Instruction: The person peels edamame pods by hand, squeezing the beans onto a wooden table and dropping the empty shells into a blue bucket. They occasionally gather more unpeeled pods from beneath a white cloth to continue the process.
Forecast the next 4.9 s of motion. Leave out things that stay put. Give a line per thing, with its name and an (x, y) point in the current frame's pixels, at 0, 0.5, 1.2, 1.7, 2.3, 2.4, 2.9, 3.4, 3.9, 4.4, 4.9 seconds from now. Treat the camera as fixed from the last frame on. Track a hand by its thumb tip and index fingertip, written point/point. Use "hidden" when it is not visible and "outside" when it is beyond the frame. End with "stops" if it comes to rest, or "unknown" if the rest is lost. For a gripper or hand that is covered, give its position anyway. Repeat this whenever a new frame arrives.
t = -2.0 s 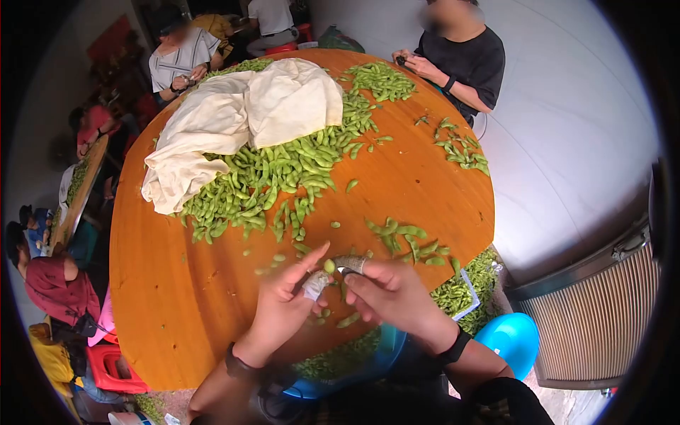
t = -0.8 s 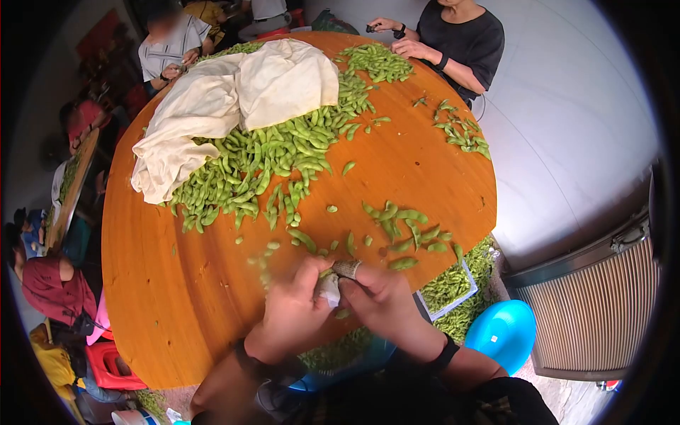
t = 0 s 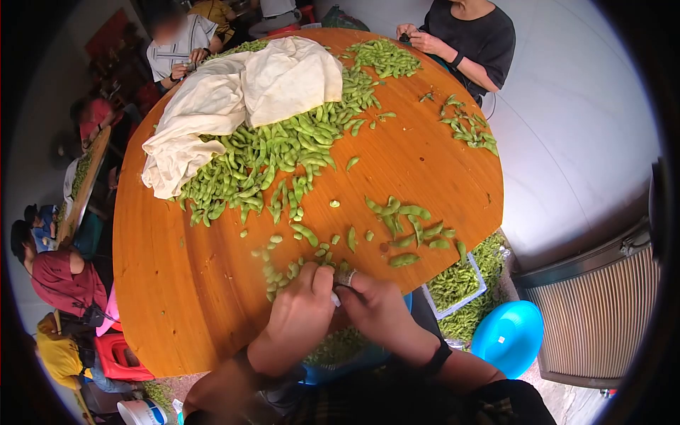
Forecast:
small knife with teal handle: (346, 287) (357, 274) hidden hidden (381, 251) (354, 260) (344, 269) (366, 301) (336, 268) (330, 268) (329, 266)
curved green edamame pod: (306, 233) (306, 233) (302, 229) (296, 228) (320, 248) (322, 252) (321, 258) (325, 256) (311, 249) stops
left hand: (326, 302)/(330, 275) (314, 303)/(324, 276) (292, 240)/(298, 227) (284, 252)/(289, 226) (300, 272)/(314, 235) (303, 276)/(318, 239) (316, 276)/(321, 242) (311, 271)/(326, 246) (311, 264)/(316, 241) (300, 267)/(312, 248) (306, 263)/(312, 249)
right hand: (340, 294)/(338, 290) (353, 283)/(347, 273) (335, 268)/(341, 260) (320, 265)/(327, 257) (386, 258)/(373, 244) (348, 268)/(341, 266) (331, 269)/(329, 282) (338, 259)/(330, 265) (324, 260)/(320, 270) (321, 264)/(316, 271) (319, 261)/(314, 267)

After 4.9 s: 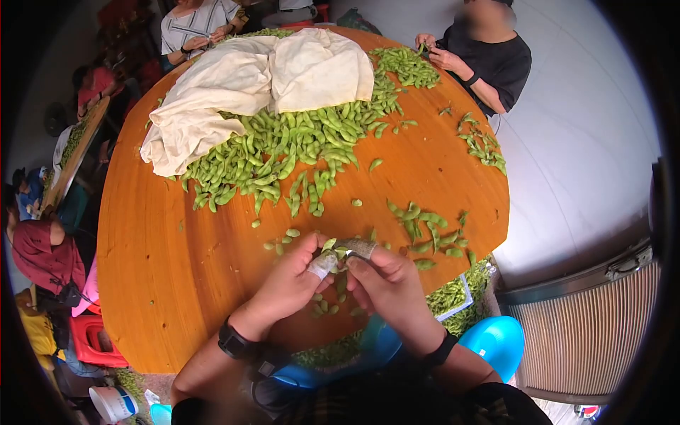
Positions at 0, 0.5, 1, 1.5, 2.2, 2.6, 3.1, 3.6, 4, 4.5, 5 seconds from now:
small knife with teal handle: (361, 266) (429, 271) (414, 271) (397, 277) (465, 276) (418, 308) (405, 306) (490, 279) (497, 284) (487, 303) (468, 330)
curved green edamame pod: (334, 250) (403, 212) (409, 189) (409, 189) (409, 189) (409, 189) (409, 189) (409, 189) (409, 189) hidden hidden
green edamame pod: (367, 275) (367, 275) (375, 264) (373, 260) (437, 219) (437, 217) (437, 217) (437, 217) (437, 217) hidden hidden
small green edamame pod: hidden hidden hidden hidden (361, 299) (367, 289) (378, 286) (483, 226) (506, 215) stops
bunch of empty edamame shells: (428, 231) (428, 231) (428, 231) (428, 231) (428, 231) (428, 231) (428, 231) (428, 231) (428, 231) (460, 227) hidden
left hand: (331, 260)/(338, 246) (318, 272)/(335, 252) (362, 274)/(373, 263) (365, 275)/(380, 250) (340, 294)/(364, 278) (350, 298)/(359, 286) (360, 302)/(379, 275) (362, 251)/(364, 236) (396, 222)/(395, 214) (457, 238)/(447, 201) (472, 257)/(475, 242)
right hand: (351, 260)/(344, 266) (424, 226)/(411, 222) (412, 272)/(398, 264) (389, 276)/(379, 280) (458, 238)/(452, 228) (409, 292)/(400, 293) (391, 300)/(385, 308) (496, 243)/(488, 235) (500, 258)/(496, 246) (488, 281)/(485, 271) (465, 311)/(461, 305)

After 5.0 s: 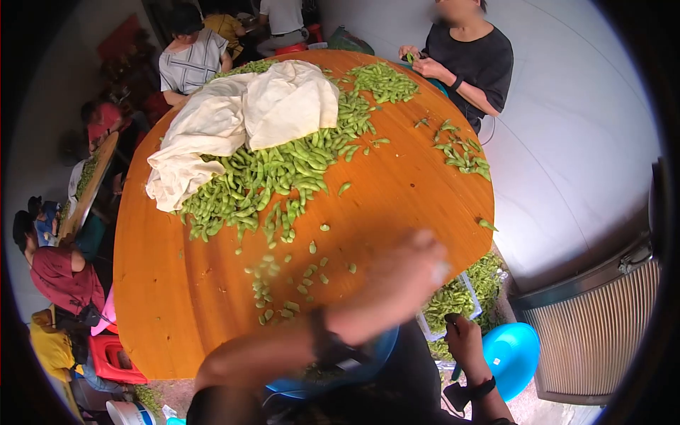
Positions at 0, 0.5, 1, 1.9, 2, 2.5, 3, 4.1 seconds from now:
small knife with teal handle: (455, 345) (453, 341) (352, 289) (366, 313) (363, 310) (351, 302) stops
left hand: (433, 275)/(436, 259) (284, 229)/(285, 218) (314, 282)/(334, 260) (320, 290)/(331, 281) (319, 274)/(326, 257) (319, 282)/(327, 247) (302, 270)/(317, 257) (310, 274)/(321, 270)
right hand: (451, 326)/(447, 320) (443, 321)/(436, 311) (340, 284)/(334, 294) (339, 274)/(333, 283) (335, 274)/(329, 279) (335, 275)/(326, 277) (335, 267)/(327, 269) (334, 276)/(325, 280)

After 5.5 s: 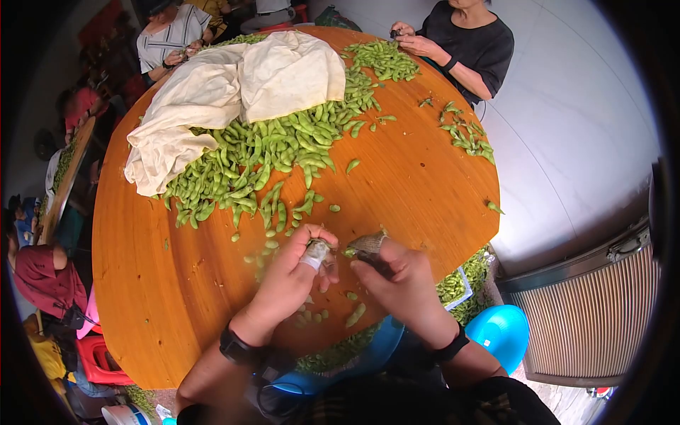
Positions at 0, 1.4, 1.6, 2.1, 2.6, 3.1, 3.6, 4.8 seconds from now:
small knife with teal handle: (382, 269) (385, 269) (457, 271) (461, 283) (516, 261) (479, 302) (397, 301) (389, 299)
green edamame pod: (348, 252) (355, 270) (429, 228) (454, 221) (474, 214) stops
green edamame pod: hidden hidden hidden hidden hidden (336, 212) (360, 256) (356, 260)
left hand: (321, 253)/(331, 238) (346, 272)/(354, 262) (327, 269)/(337, 257) (351, 286)/(354, 274) (423, 286)/(432, 261) (321, 229)/(330, 215) (343, 277)/(363, 247) (338, 280)/(357, 248)
right hand: (357, 263)/(356, 251) (366, 268)/(372, 273) (445, 235)/(444, 241) (442, 282)/(451, 271) (512, 261)/(512, 253) (467, 280)/(455, 270) (373, 276)/(366, 288) (367, 270)/(361, 282)

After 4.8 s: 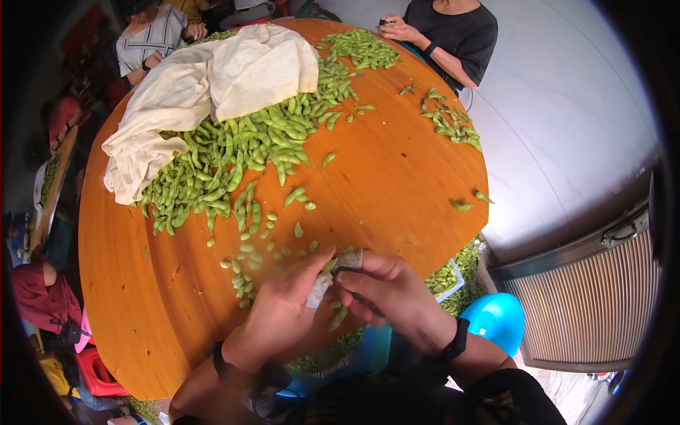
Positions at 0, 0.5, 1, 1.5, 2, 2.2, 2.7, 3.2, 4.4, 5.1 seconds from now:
small knife with teal handle: (370, 304) (382, 305) (358, 274) (374, 300) (365, 278) (364, 277) (446, 222) (424, 273) (368, 291) (339, 273)
green edamame pod: (330, 265) (330, 271) (330, 274) (334, 281) (335, 277) (336, 285) (417, 215) (422, 209) stops
green edamame pod: hidden hidden hidden hidden hidden hidden hidden (268, 210) (316, 246) (305, 249)
left hand: (315, 285)/(333, 249) (315, 269)/(330, 259) (315, 283)/(327, 243) (319, 284)/(341, 252) (311, 283)/(326, 265) (319, 291)/(327, 274) (307, 278)/(310, 269) (261, 231)/(256, 222) (307, 271)/(318, 237) (299, 265)/(306, 240)
right hand: (344, 274)/(338, 286) (348, 279)/(338, 285) (334, 276)/(343, 277) (339, 272)/(340, 278) (341, 273)/(347, 283) (345, 283)/(349, 289) (436, 227)/(430, 218) (404, 247)/(387, 229) (335, 251)/(326, 257) (323, 260)/(314, 262)

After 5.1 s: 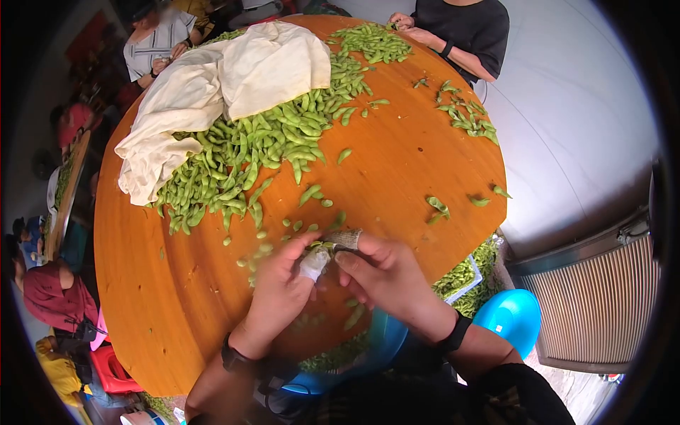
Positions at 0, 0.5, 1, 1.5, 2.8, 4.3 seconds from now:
small knife with teal handle: (356, 271) (365, 286) (464, 250) (392, 272) (367, 268) (364, 261)
green edamame pod: (322, 246) (328, 266) (444, 187) (447, 193) stops
green edamame pod: (338, 221) (338, 221) (338, 221) (353, 243) (339, 257) (335, 257)
left hand: (316, 263)/(322, 238) (315, 268)/(328, 260) (325, 240)/(326, 224) (341, 261)/(357, 230) (327, 257)/(331, 249) (306, 262)/(320, 258)
right hand: (340, 258)/(330, 260) (350, 272)/(338, 275) (457, 212)/(447, 211) (377, 253)/(376, 273) (358, 266)/(346, 269) (359, 258)/(344, 253)

